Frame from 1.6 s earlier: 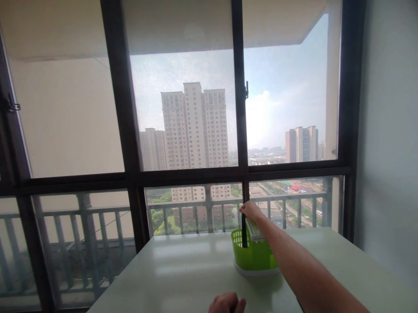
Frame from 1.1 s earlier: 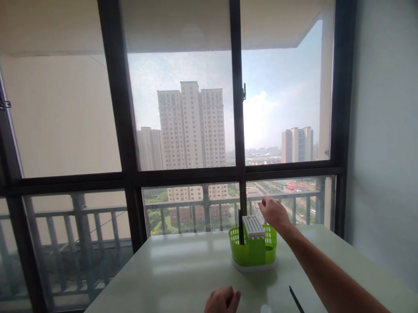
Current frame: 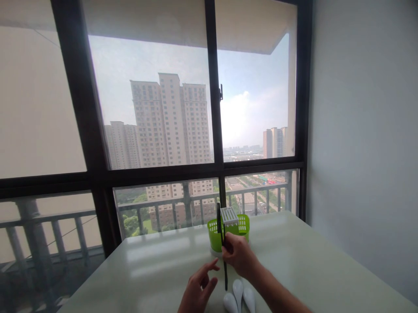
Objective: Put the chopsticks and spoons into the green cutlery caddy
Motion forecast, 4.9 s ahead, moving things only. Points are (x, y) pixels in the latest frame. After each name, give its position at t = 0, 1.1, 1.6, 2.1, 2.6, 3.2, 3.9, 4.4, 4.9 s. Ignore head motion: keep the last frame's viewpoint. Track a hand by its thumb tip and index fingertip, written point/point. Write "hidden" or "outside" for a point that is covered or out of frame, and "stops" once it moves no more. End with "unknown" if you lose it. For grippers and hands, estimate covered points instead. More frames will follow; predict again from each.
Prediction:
single black chopstick: (224, 255) (217, 207) (215, 219) (215, 218) hidden hidden hidden hidden hidden
white spoon: (249, 300) (249, 300) (249, 300) (249, 300) (249, 300) (249, 296) (210, 233) (221, 246) hidden
left hand: (217, 277)/(217, 263) (208, 270)/(210, 269) (209, 272)/(212, 275) (209, 270)/(212, 276) (208, 270)/(211, 275) (211, 275)/(212, 276) (201, 229)/(204, 230) (212, 234)/(204, 223) (202, 281)/(203, 293)
right hand: (226, 250)/(227, 251) (218, 187)/(218, 188) (214, 208)/(215, 209) (216, 204)/(213, 201) (219, 204)/(215, 204) (259, 307)/(251, 286) (258, 248)/(251, 251) (218, 221)/(214, 220) (213, 227)/(211, 228)

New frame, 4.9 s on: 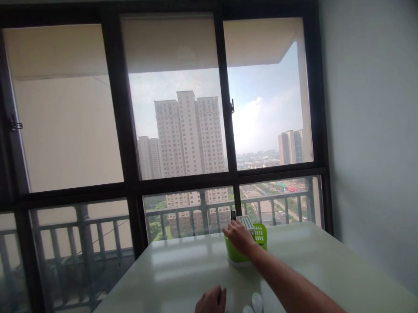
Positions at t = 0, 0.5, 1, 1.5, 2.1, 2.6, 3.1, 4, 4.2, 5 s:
white spoon: (257, 303) (257, 303) (255, 310) (266, 296) (278, 280) (232, 227) (229, 234) (234, 236) (234, 236) hidden
white spoon: (248, 310) (248, 310) (248, 310) (248, 310) (248, 310) (248, 310) (248, 310) (252, 296) (253, 292) (225, 234)
right hand: (229, 234)/(227, 235) (231, 240)/(231, 231) (256, 295)/(256, 281) (263, 285)/(257, 281) (267, 245)/(262, 243) (236, 223)/(229, 220) (231, 242)/(228, 240) outside (245, 258)/(240, 258) (235, 240)/(231, 240)

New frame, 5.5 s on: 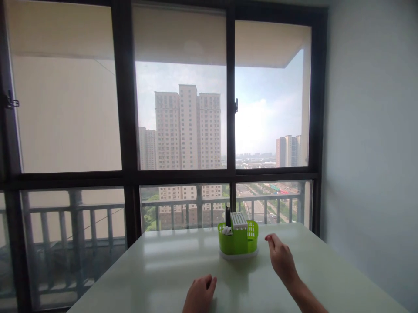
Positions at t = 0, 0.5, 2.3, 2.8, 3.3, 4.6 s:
green cutlery caddy: (238, 238) (238, 238) (292, 227) (295, 227) stops
bunch of black chopsticks: (228, 218) (228, 218) (281, 209) stops
right hand: (271, 240)/(267, 242) (276, 268)/(272, 270) (293, 218)/(299, 209) (238, 297)/(232, 280) unknown

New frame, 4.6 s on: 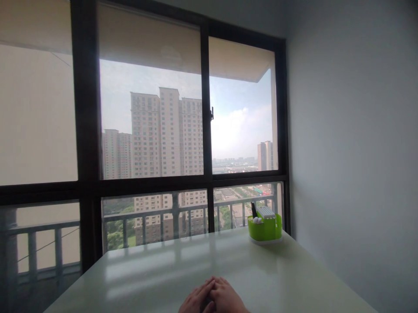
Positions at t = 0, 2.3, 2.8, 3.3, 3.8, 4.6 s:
green cutlery caddy: (265, 227) hidden (255, 234) (215, 266) (212, 273) (211, 273)
bunch of black chopsticks: (254, 210) hidden (246, 215) (206, 241) (199, 247) (199, 252)
left hand: (214, 305)/(217, 282) (212, 312)/(219, 299) (210, 310)/(217, 293) (196, 286)/(185, 264) (198, 277)/(192, 257) (191, 254)/(195, 255)

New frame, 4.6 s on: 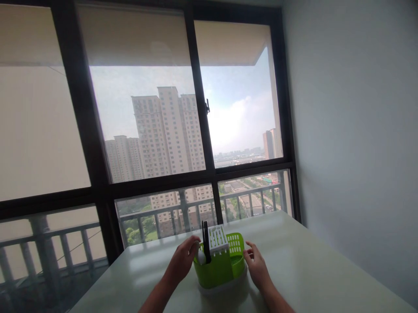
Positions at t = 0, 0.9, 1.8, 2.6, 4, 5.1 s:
green cutlery caddy: (220, 262) (220, 262) (220, 262) (220, 262) (220, 262) (212, 254)
bunch of black chopsticks: (206, 243) (206, 243) (206, 243) (206, 243) (131, 296) (148, 276)
left hand: (199, 246)/(204, 247) (202, 248)/(204, 246) (123, 298)/(112, 297) (136, 265)/(130, 270) (145, 262)/(145, 264) (219, 253)/(199, 235)
right hand: (246, 250)/(246, 243) (245, 251)/(245, 246) (247, 253)/(249, 248) (246, 252)/(247, 247) (246, 252)/(247, 246) (238, 260)/(235, 250)

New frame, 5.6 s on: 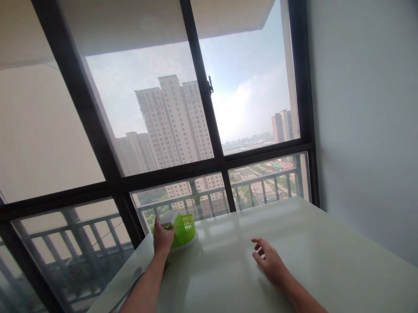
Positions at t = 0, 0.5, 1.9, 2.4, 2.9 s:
green cutlery caddy: (175, 232) (156, 235) (154, 239) stops
bunch of black chopsticks: (164, 266) (164, 266) (164, 266) (164, 266) (147, 300)
left hand: (176, 226)/(159, 217) (153, 229)/(132, 225) (237, 276)/(235, 259) (201, 267)/(196, 255) (156, 294)/(156, 299)
right hand: (255, 254)/(251, 242) (255, 247)/(254, 247) (265, 253)/(259, 246) stops

